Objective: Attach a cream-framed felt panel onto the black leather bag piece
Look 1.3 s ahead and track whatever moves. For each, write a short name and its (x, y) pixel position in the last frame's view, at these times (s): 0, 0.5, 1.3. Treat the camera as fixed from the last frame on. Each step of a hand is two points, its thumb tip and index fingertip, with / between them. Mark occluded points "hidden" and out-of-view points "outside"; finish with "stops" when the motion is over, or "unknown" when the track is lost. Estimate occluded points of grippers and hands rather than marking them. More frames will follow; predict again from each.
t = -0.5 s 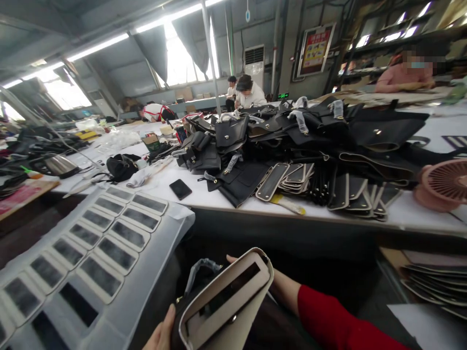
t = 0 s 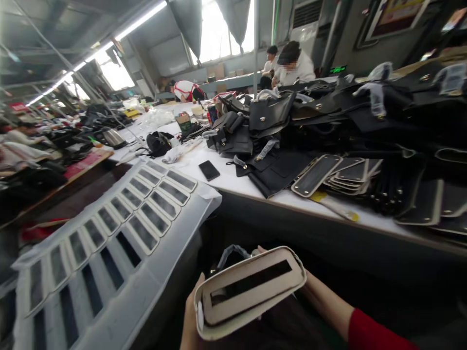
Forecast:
left hand: (209, 282)/(212, 284) (203, 279)/(210, 287) (192, 308)/(205, 312)

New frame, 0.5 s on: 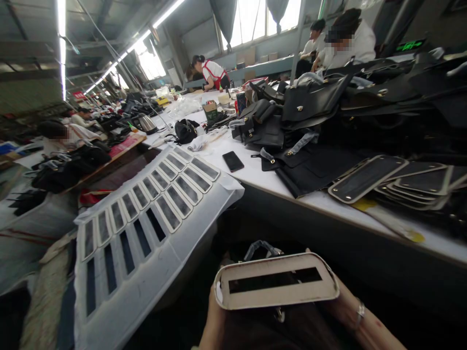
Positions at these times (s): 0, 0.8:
left hand: (222, 266)/(227, 274) (213, 291)/(225, 298)
right hand: (303, 257)/(302, 268) (307, 266)/(307, 270)

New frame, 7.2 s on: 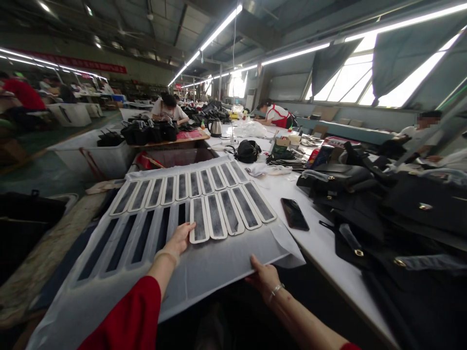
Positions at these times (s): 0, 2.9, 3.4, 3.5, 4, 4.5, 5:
cream-framed felt panel: (199, 220) hidden (292, 308) (335, 341) hidden hidden outside
cream-framed felt panel: (216, 216) (321, 230) (326, 235) stops
right hand: (247, 254)/(251, 263) (325, 233)/(327, 229) (310, 335)/(287, 257) outside/(315, 280) unknown

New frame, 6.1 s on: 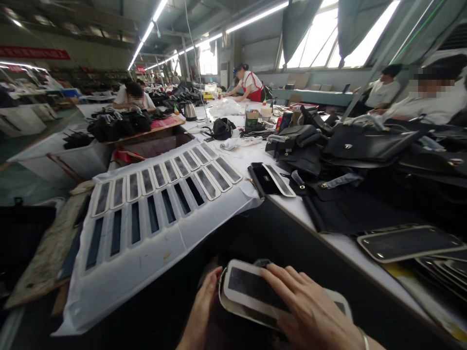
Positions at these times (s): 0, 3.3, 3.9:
black leather bag piece with cream slotted base: (266, 316) (286, 317) (290, 316)
cream-framed felt panel: (281, 294) (287, 302) (288, 301)
left hand: (213, 272)/(224, 267) (224, 279)/(233, 268) (232, 280)/(236, 272)
right hand: (296, 318)/(260, 272) (238, 298)/(236, 279) (236, 296)/(237, 278)

